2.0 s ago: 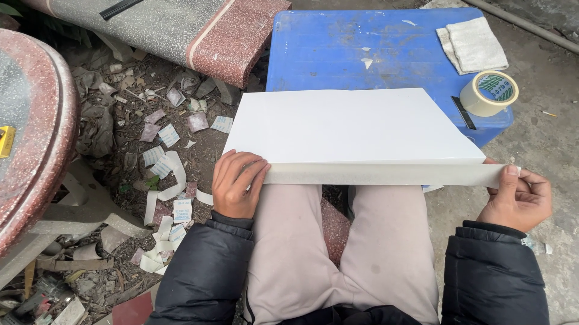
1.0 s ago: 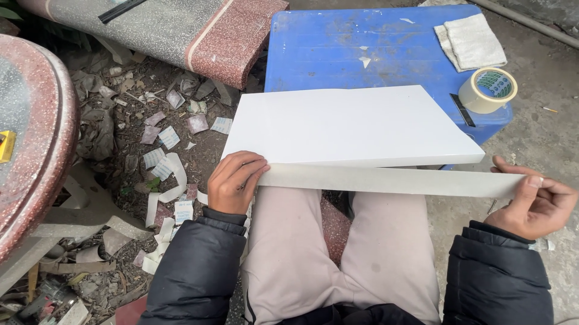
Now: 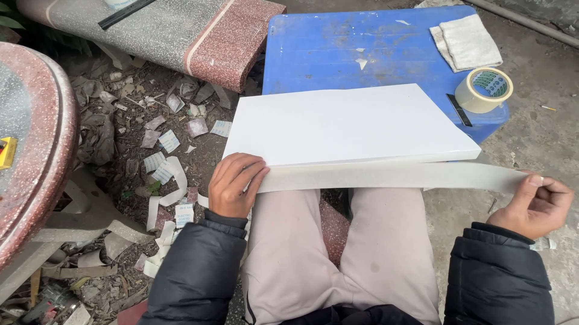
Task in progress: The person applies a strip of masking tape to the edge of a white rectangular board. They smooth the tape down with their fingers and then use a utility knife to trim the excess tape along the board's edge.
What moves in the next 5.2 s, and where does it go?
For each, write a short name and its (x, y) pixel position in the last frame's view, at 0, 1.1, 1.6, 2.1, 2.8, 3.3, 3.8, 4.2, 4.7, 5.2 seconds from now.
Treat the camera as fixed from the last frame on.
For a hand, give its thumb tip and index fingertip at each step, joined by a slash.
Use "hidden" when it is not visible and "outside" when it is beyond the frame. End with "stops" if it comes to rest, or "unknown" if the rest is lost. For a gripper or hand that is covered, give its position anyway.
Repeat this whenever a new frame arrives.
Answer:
left hand: (265, 167)/(264, 165) (249, 174)/(246, 177) (252, 173)/(248, 176) (251, 173)/(248, 176) (251, 171)/(248, 176) (249, 172)/(247, 177) (250, 171)/(248, 176) (250, 172)/(248, 176) (250, 170)/(248, 178) (250, 170)/(238, 168)
right hand: (538, 176)/(538, 180) (521, 167)/(525, 171) stops

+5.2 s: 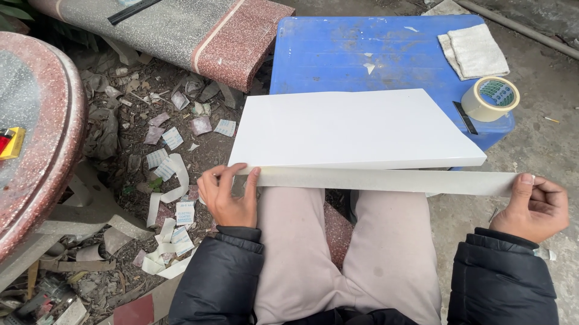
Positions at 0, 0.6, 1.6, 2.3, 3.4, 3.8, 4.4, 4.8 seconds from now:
left hand: (257, 169)/(245, 166) (261, 167)/(262, 164) (274, 166)/(275, 167) (274, 166)/(276, 166) (292, 166)/(292, 166) (300, 165)/(299, 166) (312, 163)/(309, 165) (321, 163)/(317, 165)
right hand: (526, 174)/(531, 179) (520, 170)/(523, 176) (512, 166)/(516, 171) (533, 178)/(535, 181) (513, 167)/(516, 174) (511, 165)/(514, 171) stops

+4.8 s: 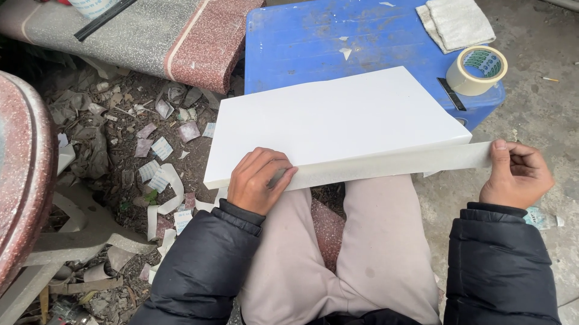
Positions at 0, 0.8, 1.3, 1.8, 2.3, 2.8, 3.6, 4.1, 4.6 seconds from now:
strip of masking tape: (354, 168) (352, 168) (348, 168) (347, 169) (369, 164) (402, 158) (455, 149) stops
left hand: (295, 166)/(291, 168) (309, 162)/(304, 165) (327, 159)/(319, 162) (346, 156)/(335, 160) (371, 153)/(361, 155) (398, 146)/(386, 151) (438, 140)/(436, 140) (459, 136)/(455, 133) (461, 138)/(458, 129)
right hand: (499, 140)/(503, 145) (496, 137)/(498, 142) (495, 136)/(495, 141) (492, 134)/(494, 139) (489, 134)/(491, 137) (487, 134)/(490, 137) (482, 134)/(486, 139) stops

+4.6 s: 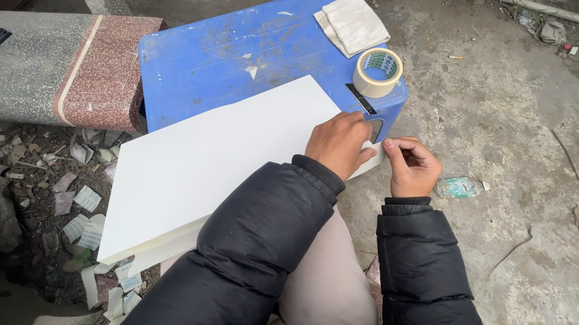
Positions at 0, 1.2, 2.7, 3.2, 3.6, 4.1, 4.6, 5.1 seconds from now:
strip of masking tape: (369, 162) (258, 204) (267, 199) (268, 198) (263, 199) (263, 188) (256, 189) (250, 195)
left hand: (367, 151)/(362, 143) (233, 211)/(225, 193) (156, 245)/(146, 231) (158, 243)/(154, 228) (148, 246)/(148, 231) (126, 244)/(133, 229) (128, 235)/(121, 217) (216, 216)/(205, 183)
right hand: (385, 138)/(388, 141) (444, 136)/(437, 132) (347, 139)/(346, 124) (349, 139)/(348, 122) (348, 141)/(348, 122) (352, 135)/(348, 124) (358, 136)/(347, 127) (363, 142)/(345, 129)

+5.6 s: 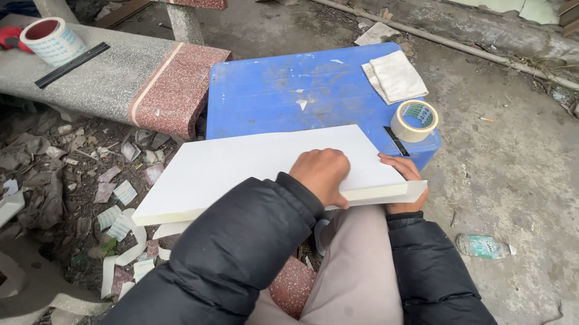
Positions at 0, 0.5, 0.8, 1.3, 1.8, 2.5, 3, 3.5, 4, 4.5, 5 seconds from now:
strip of masking tape: (357, 196) (242, 212) (258, 209) (261, 208) (258, 210) (325, 203) (282, 208) (283, 207) (282, 206) (278, 203) (240, 208)
left hand: (342, 206)/(336, 180) (403, 199)/(402, 182) (404, 194)/(401, 180) (412, 200)/(405, 180) (400, 203)/(394, 177) (321, 211)/(322, 191) (234, 213)/(233, 203) (162, 223)/(159, 204) (167, 231)/(167, 206) (258, 213)/(258, 183) (361, 195)/(368, 175)
right hand: (384, 169)/(382, 162) (384, 175)/(391, 167) (387, 175)/(394, 167) (389, 185)/(395, 177) (383, 178)/(387, 171) (378, 172)/(382, 165) (378, 173)/(381, 166) (378, 173)/(380, 163) (378, 173)/(380, 163) (373, 171)/(378, 165) (372, 173)/(382, 162)

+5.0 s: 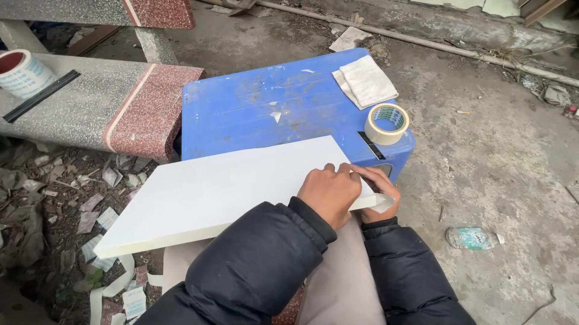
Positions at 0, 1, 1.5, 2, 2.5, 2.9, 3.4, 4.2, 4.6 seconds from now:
white rectangular board: (244, 187) (242, 187) (246, 189) (228, 174) stops
strip of masking tape: (217, 231) (233, 229) (246, 235) (243, 217) (245, 225) stops
left hand: (339, 204)/(344, 184) (339, 208)/(340, 197) (339, 197)/(345, 188) (315, 178)/(319, 171) (315, 187)/(318, 178) (314, 192)/(319, 179) (314, 191)/(319, 180) (339, 193)/(337, 192) (337, 193)/(335, 192)
right hand: (348, 181)/(357, 169) (384, 205)/(414, 147) (363, 216)/(374, 164) (342, 191)/(342, 191) (329, 205)/(335, 191) (353, 188)/(343, 194) (343, 186)/(340, 178) (343, 182)/(341, 184) (341, 185)/(339, 190)

